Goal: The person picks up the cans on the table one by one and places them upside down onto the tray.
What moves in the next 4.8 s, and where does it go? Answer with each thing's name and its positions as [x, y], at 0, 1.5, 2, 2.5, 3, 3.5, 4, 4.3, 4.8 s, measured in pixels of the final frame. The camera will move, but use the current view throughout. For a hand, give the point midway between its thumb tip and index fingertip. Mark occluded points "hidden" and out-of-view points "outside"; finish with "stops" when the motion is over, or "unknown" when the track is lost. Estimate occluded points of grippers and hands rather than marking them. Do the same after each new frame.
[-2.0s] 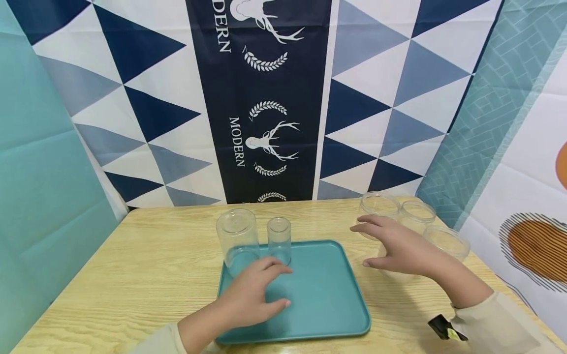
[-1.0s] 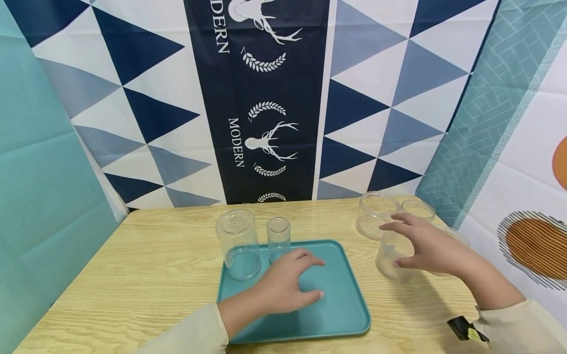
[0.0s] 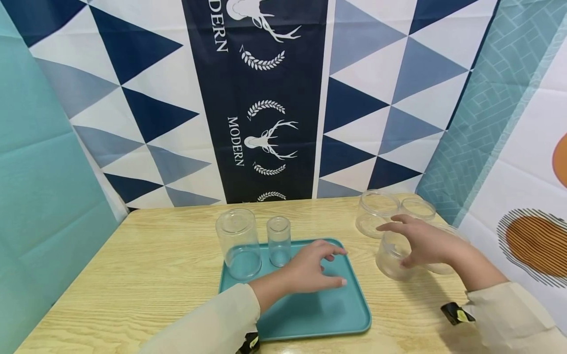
short clear plastic jar: [399, 255] [385, 242] [368, 241] [357, 238] [348, 240] [344, 249] [335, 255] stops
left hand: [357, 267] [355, 240] [349, 226] [349, 223] [339, 225] [335, 230] [328, 235] [326, 235] [331, 239]
right hand: [398, 248] [395, 240] [390, 241] [384, 242] [388, 232] [391, 227] [380, 236] [373, 241] [365, 244]

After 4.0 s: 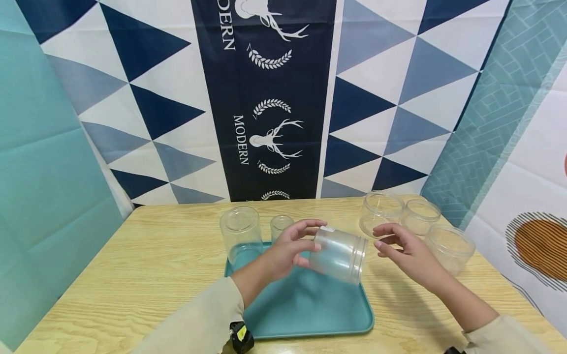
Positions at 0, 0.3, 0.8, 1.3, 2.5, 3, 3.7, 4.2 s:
short clear plastic jar: [339, 255] [336, 255] [336, 255] [329, 252] stops
left hand: [333, 235] [331, 235] [335, 239] [338, 243] [343, 254] [349, 250] [353, 248] [354, 246]
right hand: [384, 237] [377, 241] [368, 245] [365, 250] [359, 257] stops

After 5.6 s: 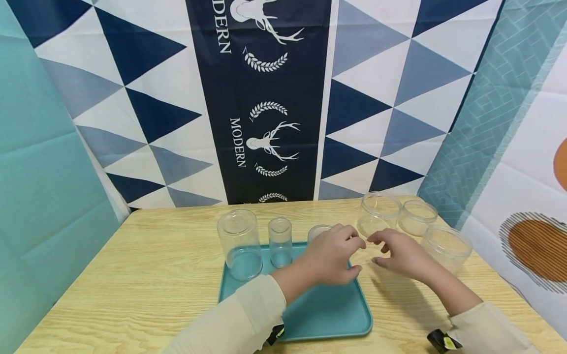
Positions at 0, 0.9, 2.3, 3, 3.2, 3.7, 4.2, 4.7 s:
clear plastic jar: [446, 251] [446, 251] [442, 251] [442, 251] [440, 253] [430, 256] [420, 260] [409, 262]
left hand: [372, 258] [397, 274] [409, 265] [408, 262] [408, 262] [405, 263] [391, 267] [380, 270]
right hand: [380, 251] [422, 245] [440, 240] [443, 245] [441, 246] [433, 249] [423, 254] [412, 255]

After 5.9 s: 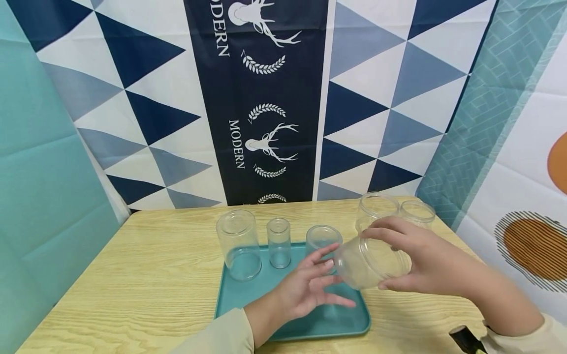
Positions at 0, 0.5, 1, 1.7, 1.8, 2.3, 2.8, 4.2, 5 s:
clear plastic jar: [371, 261] [351, 266] [337, 266] [320, 268] [315, 268] [295, 272] [270, 284] [247, 288] [245, 296]
left hand: [347, 251] [338, 250] [324, 251] [308, 252] [303, 252] [284, 256] [263, 263] [255, 272] [267, 290]
right hand: [379, 261] [361, 274] [354, 272] [360, 268] [360, 267] [369, 261] [367, 266] [361, 272] [361, 274]

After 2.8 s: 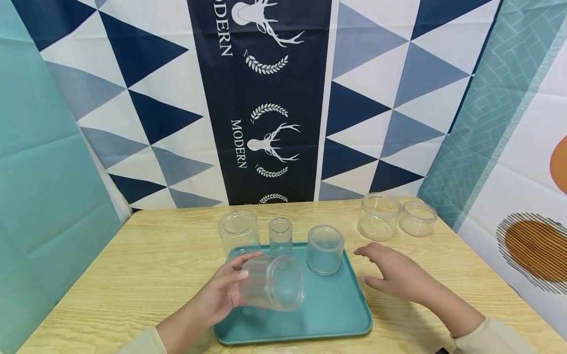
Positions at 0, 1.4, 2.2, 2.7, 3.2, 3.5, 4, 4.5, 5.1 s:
clear plastic jar: [271, 283] [249, 287] [246, 295] stops
left hand: [265, 262] [256, 272] [268, 289] [266, 293] [266, 295] [273, 296] [298, 287] [324, 278] [341, 261]
right hand: [369, 267] [363, 273] [362, 274] [362, 274] [362, 275] [361, 274] [362, 272] [365, 261] [381, 236]

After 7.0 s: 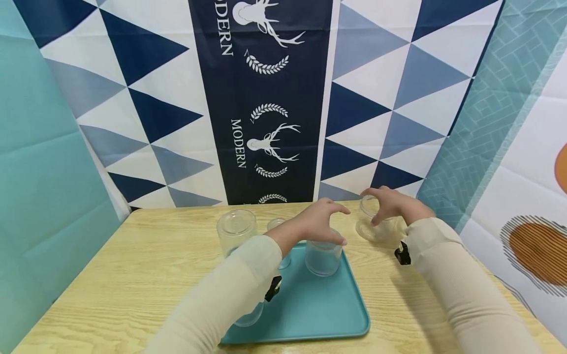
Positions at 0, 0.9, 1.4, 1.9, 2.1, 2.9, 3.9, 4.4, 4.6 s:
wide clear plastic jar: [377, 218] [372, 220] [370, 220] [371, 213] [370, 212] [355, 220] [335, 230] [320, 227] [315, 228]
left hand: [358, 228] [351, 219] [351, 218] [351, 212] [348, 209] [330, 198] [326, 208] [311, 204] [307, 203]
right hand: [375, 209] [376, 211] [378, 212] [380, 210] [379, 211] [366, 225] [353, 242] [358, 238] [361, 236]

